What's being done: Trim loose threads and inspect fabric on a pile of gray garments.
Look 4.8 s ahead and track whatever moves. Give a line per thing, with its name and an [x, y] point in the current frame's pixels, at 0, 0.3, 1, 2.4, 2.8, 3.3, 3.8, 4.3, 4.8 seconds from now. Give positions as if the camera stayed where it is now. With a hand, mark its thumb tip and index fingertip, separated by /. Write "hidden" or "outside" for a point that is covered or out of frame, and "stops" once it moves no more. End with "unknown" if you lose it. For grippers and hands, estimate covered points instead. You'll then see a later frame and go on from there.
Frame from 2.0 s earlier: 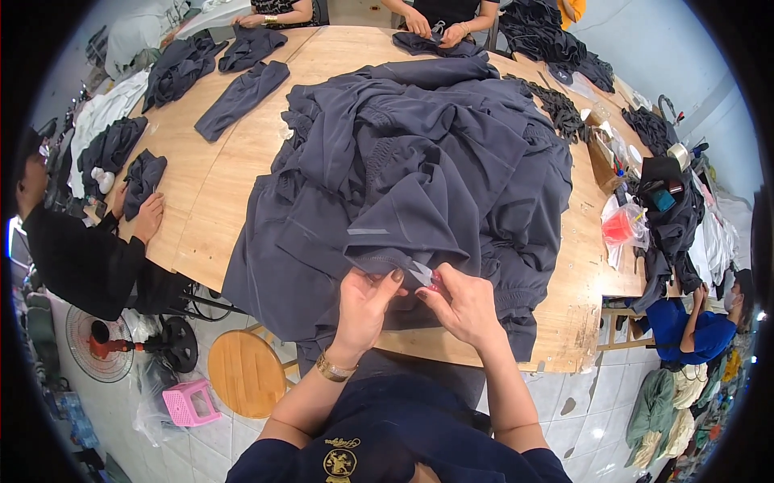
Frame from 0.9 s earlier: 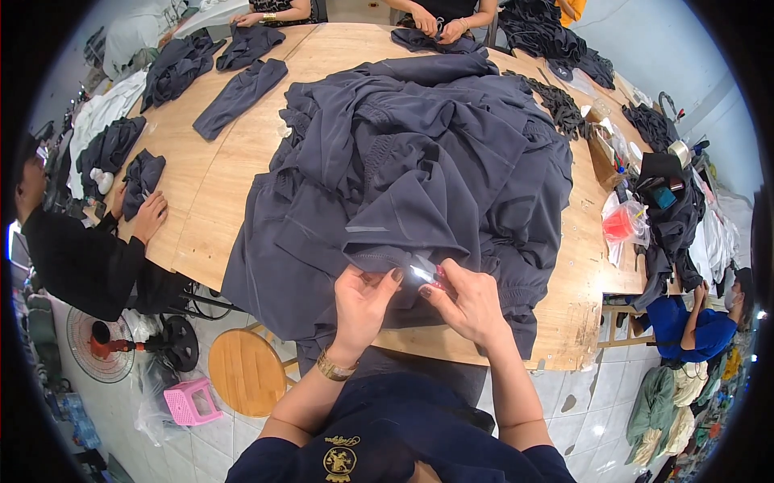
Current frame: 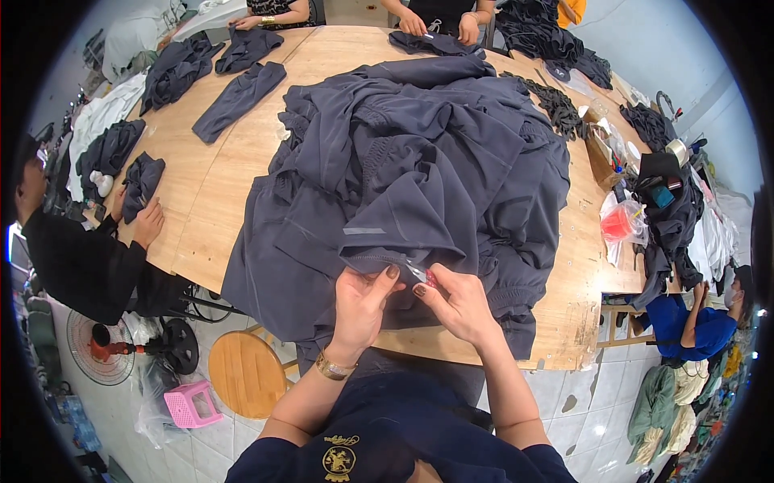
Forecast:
red-handled thread snips: [424, 275] [424, 274] [425, 277] [418, 271] [418, 276] [427, 279] [465, 254] [493, 247] [434, 271]
gray shorts: [402, 214] [402, 214] [400, 214] [397, 213] [399, 214] [401, 215] [409, 218] [424, 226] [423, 226]
left hand: [391, 269]/[389, 258] [393, 271]/[393, 257] [384, 266]/[385, 254] [376, 264]/[375, 251] unknown
right hand: [415, 288]/[438, 289] [415, 286]/[437, 286] [412, 287]/[441, 286] [403, 284]/[431, 282] [406, 286]/[435, 286] [409, 286]/[438, 278] [437, 260]/[449, 262] [460, 245]/[471, 241] [430, 270]/[429, 249]

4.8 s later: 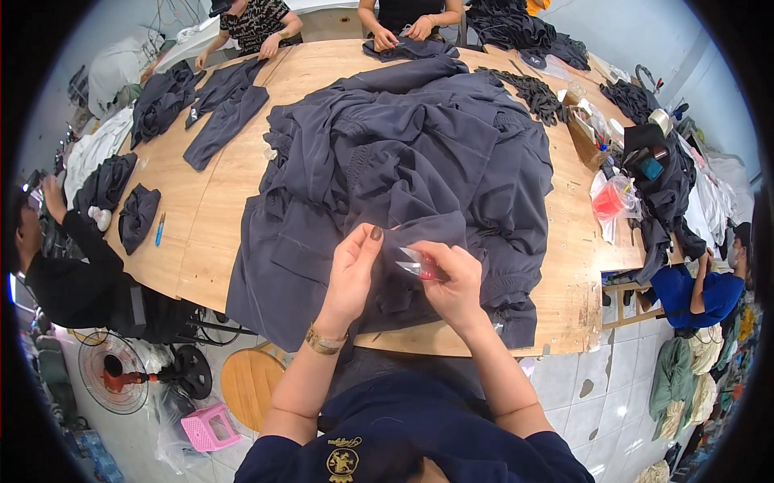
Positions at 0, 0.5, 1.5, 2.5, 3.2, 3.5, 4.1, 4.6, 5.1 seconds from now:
red-handled thread snips: [422, 267] [433, 314] [423, 299] [431, 264] [433, 258] [432, 258] [439, 261] [428, 263] [410, 264]
left hand: [375, 231]/[389, 241] [357, 226]/[374, 234] [359, 238]/[377, 246] [377, 239]/[385, 246] [376, 237]/[385, 242] [376, 238]/[385, 244] [377, 237]/[387, 242] [376, 237]/[385, 244] [344, 220]/[366, 218]
right hand: [418, 267]/[414, 246] [419, 323]/[415, 321] [406, 296]/[412, 290] [416, 276]/[440, 268] [421, 271]/[447, 264] [421, 272]/[447, 266] [424, 271]/[448, 266] [418, 278]/[442, 267] [394, 267]/[409, 250]

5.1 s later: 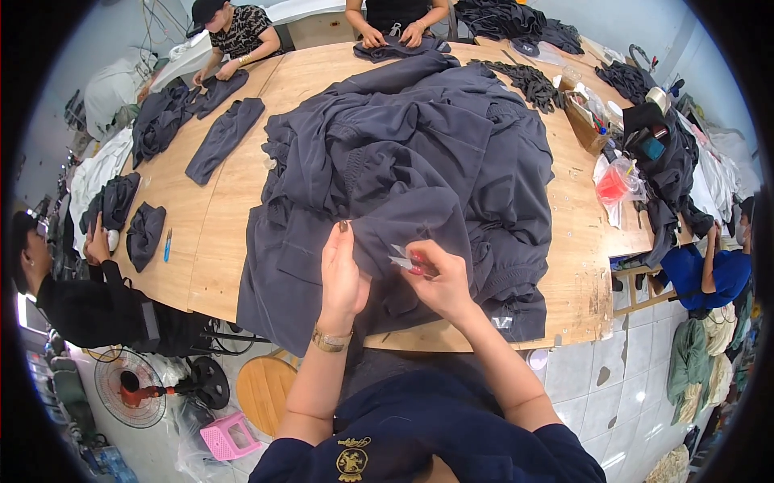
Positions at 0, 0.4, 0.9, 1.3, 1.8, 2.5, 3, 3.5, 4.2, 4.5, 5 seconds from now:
red-handled thread snips: [411, 263] [406, 264] [458, 281] [443, 242] [431, 257] [447, 243] [474, 259] [487, 251] [470, 282] [456, 296] [458, 294]
gray shorts: [404, 217] [403, 218] [407, 225] [405, 219] [408, 217] [408, 224] [404, 233] [406, 235] [410, 230] stops
left hand: [342, 224]/[365, 221] [340, 224]/[364, 219] [357, 231]/[362, 225] [406, 263]/[406, 249] [389, 239]/[396, 237] [361, 235]/[366, 234] [288, 278]/[292, 276] [407, 289]/[409, 290] [414, 279]/[421, 276] [416, 280]/[422, 276] [421, 282]/[426, 279]
right hand: [396, 268]/[410, 250] [408, 264]/[406, 248] [435, 282]/[434, 275] [414, 254]/[415, 252] [424, 265]/[441, 271] [440, 252]/[454, 260] [442, 280]/[470, 269] [451, 267]/[470, 266] [455, 291]/[472, 296] [444, 306]/[467, 305] [445, 303]/[468, 304]

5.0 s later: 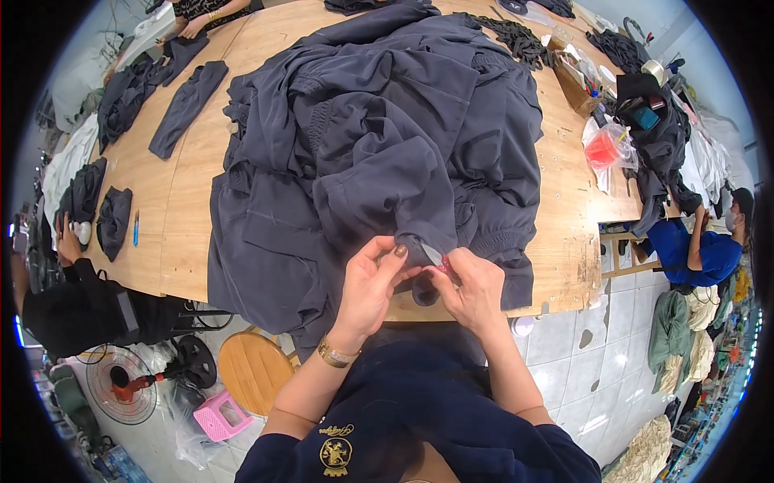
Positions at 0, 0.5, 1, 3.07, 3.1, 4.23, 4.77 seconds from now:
red-handled thread snips: [440, 261] [454, 245] [450, 246] [585, 230] [593, 233] [471, 201] [408, 237]
gray shorts: [385, 188] [383, 191] [380, 197] [419, 206] [424, 203] [392, 240] [389, 236]
left hand: [398, 248]/[404, 245] [366, 235]/[371, 232] [394, 290]/[398, 291] [341, 156]/[315, 144] [342, 157]/[316, 146] [379, 222]/[369, 220] [370, 239]/[377, 227]
right hand: [426, 271]/[451, 272] [441, 254]/[459, 254] [415, 268]/[439, 254] [522, 237]/[551, 243] [531, 237]/[559, 242] [438, 212]/[453, 211] [397, 247]/[421, 249]

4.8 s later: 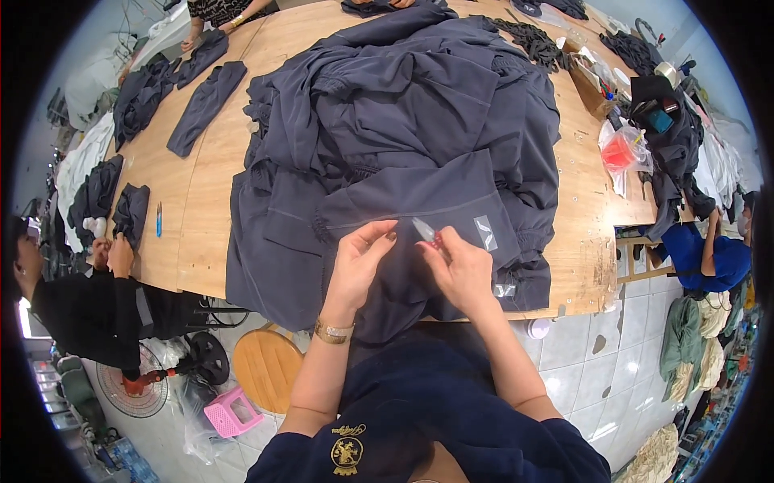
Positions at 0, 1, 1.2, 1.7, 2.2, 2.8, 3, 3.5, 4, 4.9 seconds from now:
red-handled thread snips: [431, 237] [425, 242] [425, 242] [458, 224] [465, 215] [447, 221] [447, 223] [445, 217] [455, 231] [424, 250]
left hand: [392, 239]/[400, 226] [396, 241]/[402, 230] [396, 241]/[402, 230] [350, 226]/[337, 210] [352, 223]/[343, 212] [351, 217]/[349, 210] [331, 216]/[314, 212] [341, 231]/[312, 226] [315, 217]/[356, 208] [355, 237]/[370, 225]
right hand: [419, 247]/[442, 249] [415, 252]/[438, 255] [416, 251]/[438, 257] [447, 231]/[461, 241] [453, 224]/[461, 239] [438, 230]/[449, 239] [436, 230]/[449, 239] [435, 229]/[443, 241] [420, 238]/[432, 229] [408, 256]/[429, 256]

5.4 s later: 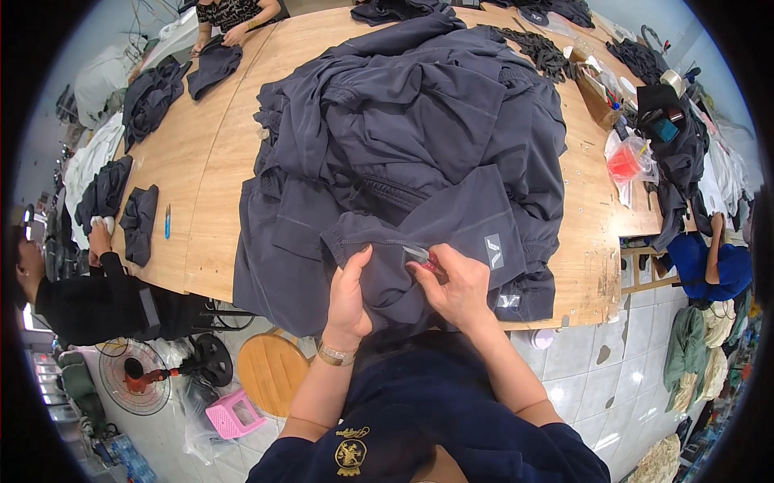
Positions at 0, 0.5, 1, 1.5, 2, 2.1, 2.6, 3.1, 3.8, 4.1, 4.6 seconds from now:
red-handled thread snips: [426, 258] [459, 236] [518, 215] [552, 204] [478, 209] [488, 202] [491, 189] [488, 268] [484, 261] [514, 252] [521, 238]
gray shorts: [411, 254] [411, 257] [437, 265] [441, 267] [444, 251] [449, 247] [447, 244] [462, 227] [465, 224] [468, 227] [470, 228]
left hand: [365, 248]/[381, 239] [353, 252]/[420, 244] [361, 268]/[363, 255] [374, 286]/[362, 273] [430, 186]/[420, 166] [413, 187]/[408, 175] [436, 263]/[416, 260] [454, 215]/[453, 218] [461, 213]/[459, 215] [444, 200]/[457, 202] [460, 219]/[461, 207]
right hand: [411, 265]/[432, 263] [427, 254]/[451, 249] [486, 225]/[501, 228] [522, 207]/[533, 211] [441, 231]/[469, 217] [450, 221]/[474, 212] [456, 204]/[477, 200] [475, 279]/[495, 285] [470, 269]/[493, 276] [492, 254]/[512, 261] [482, 248]/[511, 245]

